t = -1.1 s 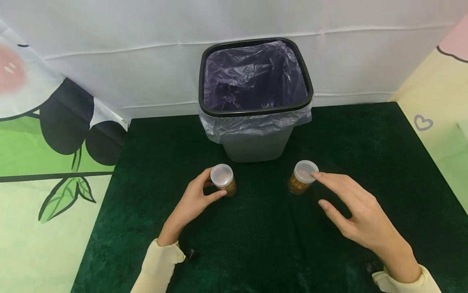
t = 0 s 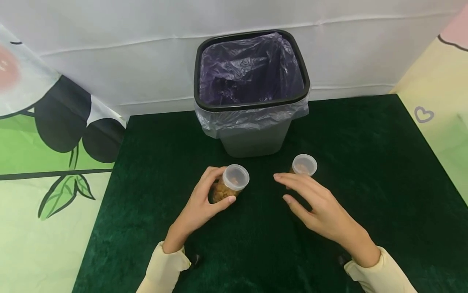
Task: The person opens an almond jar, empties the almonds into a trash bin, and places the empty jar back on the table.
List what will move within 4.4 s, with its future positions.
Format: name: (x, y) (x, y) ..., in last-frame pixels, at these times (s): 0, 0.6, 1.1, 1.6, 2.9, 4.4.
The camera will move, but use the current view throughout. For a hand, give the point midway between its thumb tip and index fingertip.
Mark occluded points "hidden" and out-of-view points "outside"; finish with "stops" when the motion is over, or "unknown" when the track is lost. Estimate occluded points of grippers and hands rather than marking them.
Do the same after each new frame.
clear plastic almond jar: (229, 185) (249, 191) (256, 190) (254, 188) (252, 201) (262, 206)
round translucent jar lid: (236, 177) (263, 187) (272, 186) (270, 184) (270, 199) (279, 199)
left hand: (227, 182) (249, 190) (257, 190) (253, 188) (256, 203) (267, 204)
right hand: (273, 188) (263, 186) (261, 184) (260, 182) (256, 196) (263, 193)

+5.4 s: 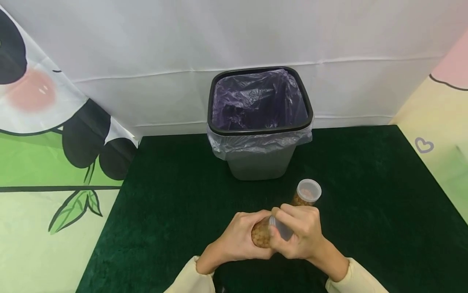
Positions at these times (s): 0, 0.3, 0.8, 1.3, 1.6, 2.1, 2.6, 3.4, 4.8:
clear plastic almond jar: (264, 233) (261, 237) (258, 225) (257, 226) (257, 223) (257, 221) stops
round translucent jar lid: (280, 228) (277, 233) (275, 221) (274, 224) (273, 221) (273, 219) (274, 217) stops
left hand: (271, 233) (268, 241) (263, 224) (260, 225) (261, 223) (260, 220) stops

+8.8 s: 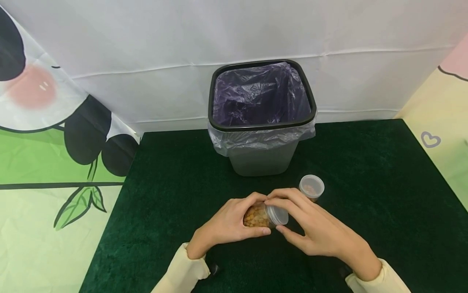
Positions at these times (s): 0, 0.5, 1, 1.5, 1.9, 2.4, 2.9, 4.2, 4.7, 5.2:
clear plastic almond jar: (260, 216) (261, 215) (262, 215) (261, 215) (260, 214) (261, 213) (260, 213) (244, 200) (238, 190) (234, 176)
round translucent jar lid: (278, 214) (278, 212) (278, 214) (278, 212) (277, 213) (277, 210) (277, 212) (265, 229) (266, 236) (268, 235)
left hand: (264, 214) (264, 214) (264, 215) (264, 215) (263, 214) (263, 213) (263, 213) (245, 199) (239, 189) (235, 176)
right hand: (265, 215) (264, 209) (265, 216) (265, 209) (265, 214) (265, 211) (266, 214) (258, 230) (259, 235) (262, 235)

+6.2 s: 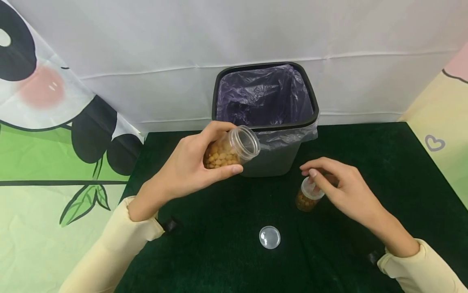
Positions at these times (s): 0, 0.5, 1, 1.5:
clear plastic almond jar: (230, 150) (232, 126) (238, 99) (243, 94)
left hand: (231, 150) (234, 126) (239, 102) (246, 95)
right hand: (299, 170) (321, 119) (311, 94) (305, 92)

